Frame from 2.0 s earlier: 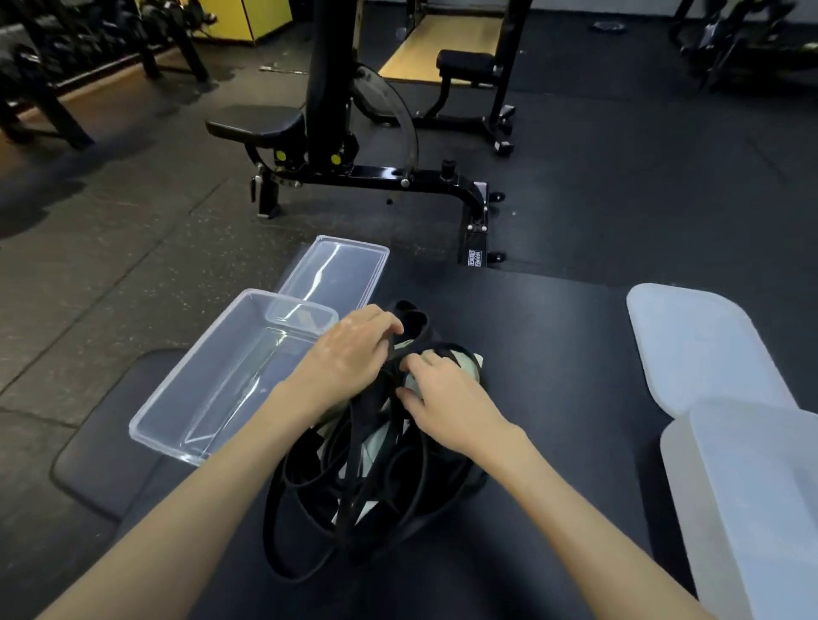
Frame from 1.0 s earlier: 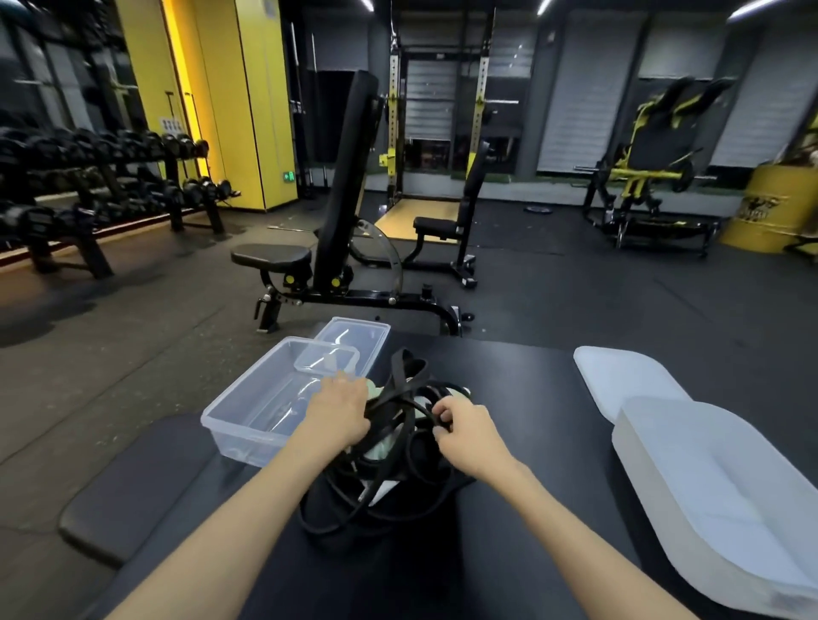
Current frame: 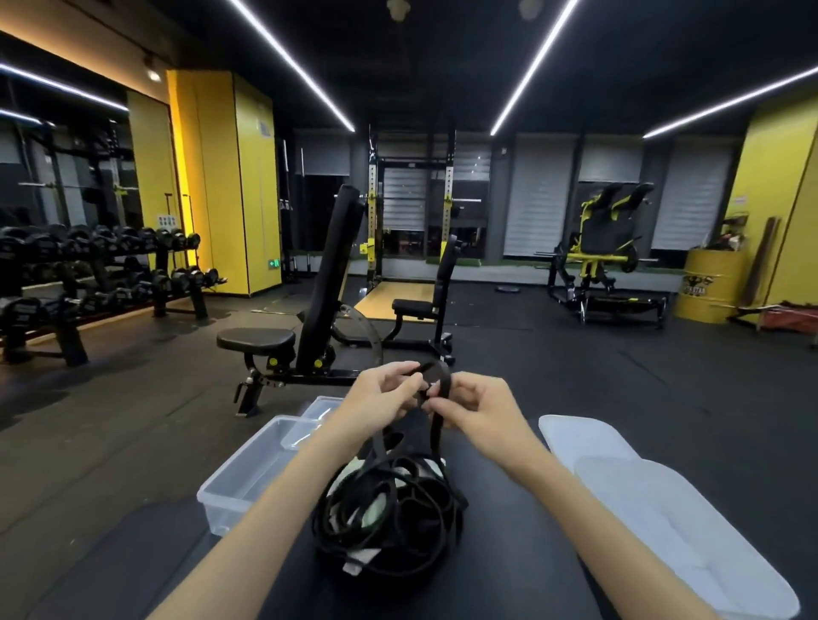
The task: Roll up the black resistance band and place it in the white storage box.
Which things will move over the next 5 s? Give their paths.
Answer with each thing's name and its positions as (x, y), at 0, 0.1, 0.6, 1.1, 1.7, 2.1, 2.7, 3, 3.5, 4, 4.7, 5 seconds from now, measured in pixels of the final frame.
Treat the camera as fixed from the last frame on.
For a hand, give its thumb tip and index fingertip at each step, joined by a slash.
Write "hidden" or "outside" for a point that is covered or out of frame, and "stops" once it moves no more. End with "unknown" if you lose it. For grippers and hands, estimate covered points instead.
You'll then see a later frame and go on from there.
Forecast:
thin black resistance band: (437, 390) (444, 392) (464, 375) (474, 436) (503, 435) (516, 445) (511, 437) (525, 446) (526, 458) (516, 426) (549, 480) (496, 431)
left hand: (421, 376)/(427, 364) (433, 381)/(446, 367) (467, 329)/(488, 343) (484, 381)/(497, 408) (497, 414)/(512, 456) (504, 443)/(530, 473) (503, 434)/(530, 469) (525, 408)/(551, 443) (531, 405)/(554, 434) (524, 427)/(537, 456) (521, 427)/(528, 464) (495, 455)/(501, 478)
right hand: (430, 404)/(426, 401) (440, 376)/(436, 373) (467, 304)/(465, 302) (482, 379)/(469, 407) (502, 401)/(486, 412) (513, 379)/(511, 396) (519, 384)/(505, 388) (516, 386)/(499, 400) (517, 375)/(501, 393) (521, 362)/(496, 405) (498, 400)/(485, 401) (511, 375)/(504, 374)

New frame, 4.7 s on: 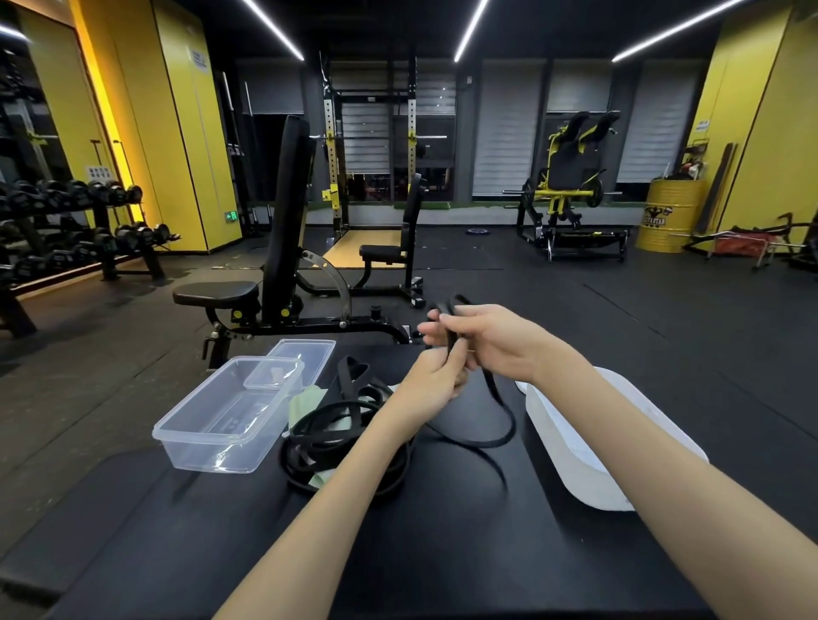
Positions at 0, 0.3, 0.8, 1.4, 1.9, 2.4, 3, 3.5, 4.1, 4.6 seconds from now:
thin black resistance band: (491, 384) (442, 346) (452, 333) (452, 344) (452, 395) (469, 402) (447, 424) (474, 425) (474, 427) (475, 418)
left hand: (464, 339)/(470, 371) (442, 368)/(448, 389) (453, 361)/(458, 380) (465, 356)/(468, 378) (445, 304)/(459, 320) (450, 318)/(481, 354) (451, 350)/(475, 376) (459, 379)/(468, 393) (464, 366)/(472, 375) (457, 334)/(462, 327)
right hand: (441, 315)/(429, 317) (455, 290)/(448, 290) (464, 268)/(459, 272) (473, 234)/(462, 238) (455, 300)/(448, 330) (450, 340)/(441, 352) (447, 343)/(436, 354) (463, 346)/(458, 373) (472, 369)/(452, 364) (463, 374)/(461, 388)

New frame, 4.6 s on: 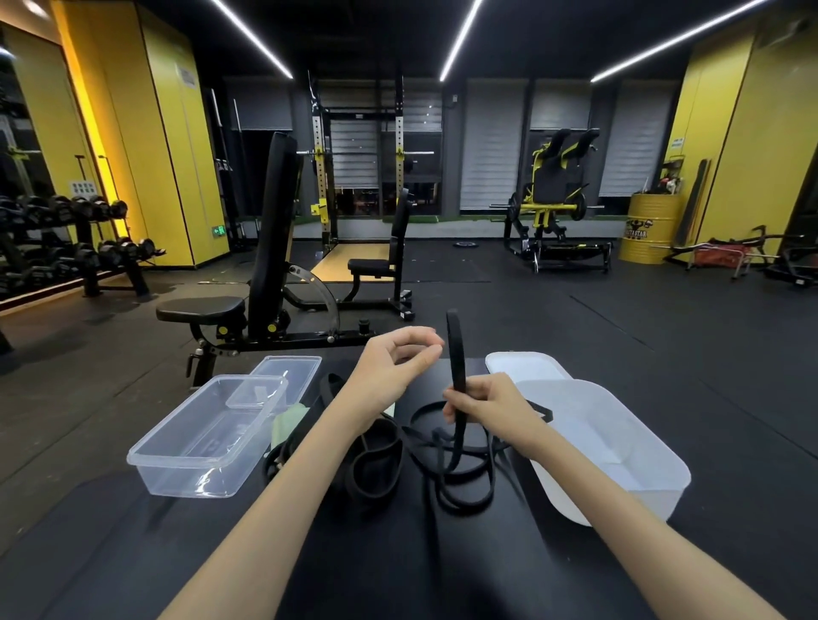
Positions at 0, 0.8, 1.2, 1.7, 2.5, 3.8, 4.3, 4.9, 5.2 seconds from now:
thin black resistance band: (459, 435) (454, 440) (455, 432) (448, 397) (451, 393) (439, 384) (446, 401) (440, 363) (440, 369)
left hand: (439, 351)/(443, 343) (454, 401)/(473, 420) (445, 373)/(460, 394) (449, 342)/(463, 363) (450, 339)/(462, 350) (442, 330)/(447, 342) (451, 368)/(445, 375) (439, 343)/(456, 353) (439, 351)/(443, 357)
right hand: (446, 391)/(445, 405) (439, 346)/(433, 368) (438, 350)/(430, 355) (442, 327)/(431, 335) (446, 331)/(440, 323) (450, 325)/(446, 328) (450, 382)/(446, 379) (433, 291)/(424, 286) (431, 310)/(426, 309)

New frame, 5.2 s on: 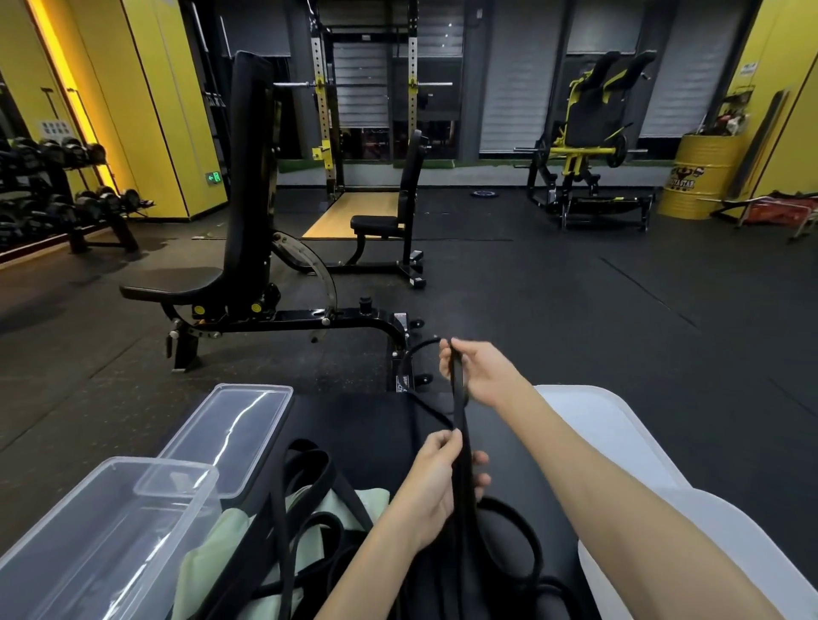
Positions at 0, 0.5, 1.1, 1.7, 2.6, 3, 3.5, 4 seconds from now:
thin black resistance band: (461, 454) (456, 453) (445, 453) (462, 502) (480, 529) (478, 557) (476, 555) (475, 574)
left hand: (462, 432)/(467, 441) (456, 435)/(464, 445) (452, 408)/(462, 422) (462, 449)/(483, 464) (465, 477)/(499, 499) (463, 483)/(494, 501) (472, 477)/(496, 505) (468, 489)/(482, 534)
right hand: (448, 342)/(441, 342) (445, 365)/(444, 362) (431, 341)/(429, 343) (449, 409)/(436, 421) (457, 418)/(440, 421) (460, 428)/(435, 430) (457, 438)/(437, 448) (452, 463)/(429, 467)

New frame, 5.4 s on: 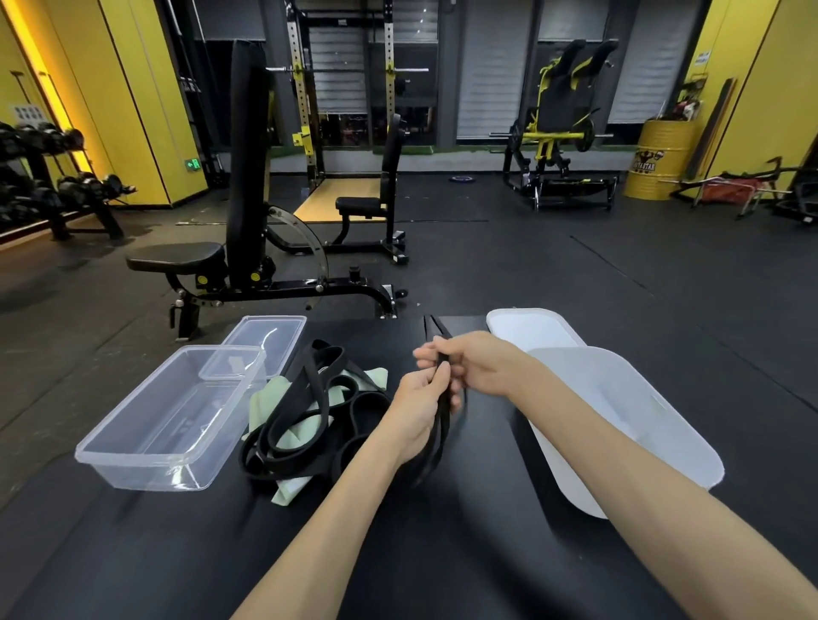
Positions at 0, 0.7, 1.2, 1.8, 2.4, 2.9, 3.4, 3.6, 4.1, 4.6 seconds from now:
thin black resistance band: (444, 403) (440, 428) (429, 402) (430, 408) (441, 427) (441, 434) (438, 431) (437, 434) (422, 445) (414, 446)
left hand: (448, 364)/(466, 376) (450, 410)/(463, 420) (438, 424)/(450, 435) (437, 418)/(452, 425) (449, 441)/(462, 449) (454, 453)/(470, 457) (449, 449)/(463, 447) (446, 445)/(460, 443) (430, 492)/(409, 482) (448, 527)/(454, 511)
right hand: (430, 343)/(417, 356) (432, 383)/(418, 396) (429, 407)/(412, 422) (433, 496)/(425, 486) (465, 504)/(472, 508) (488, 518)/(473, 519) (472, 510)/(474, 507) (459, 504)/(462, 504) (465, 533)/(458, 517) (454, 536)/(444, 522)

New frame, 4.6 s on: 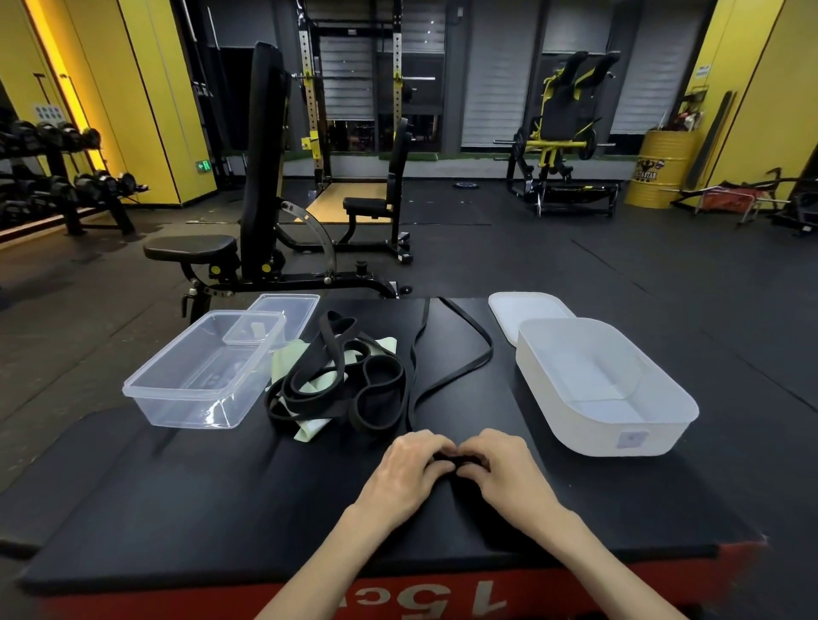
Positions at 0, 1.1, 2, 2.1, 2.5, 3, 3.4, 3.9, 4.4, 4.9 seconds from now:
thin black resistance band: (422, 390) (429, 385) (477, 403) (477, 404) (475, 404) (463, 399) (468, 401) (474, 402) (482, 409) (483, 412)
left hand: (452, 458)/(458, 446) (456, 470)/(450, 462) (445, 460)/(437, 457) (448, 458)/(436, 457) (450, 474)/(446, 450) (456, 480)/(429, 448) (458, 474)/(437, 438) (456, 472)/(449, 441) (455, 461)/(444, 445) (455, 474)/(441, 461)
right hand: (457, 466)/(448, 455) (440, 433)/(422, 435) (456, 455)/(448, 441) (451, 455)/(449, 441) (457, 458)/(452, 446) (440, 452)/(428, 454) (446, 452)/(431, 446) (453, 452)/(446, 446) (469, 457)/(460, 447) (458, 458)/(452, 458)

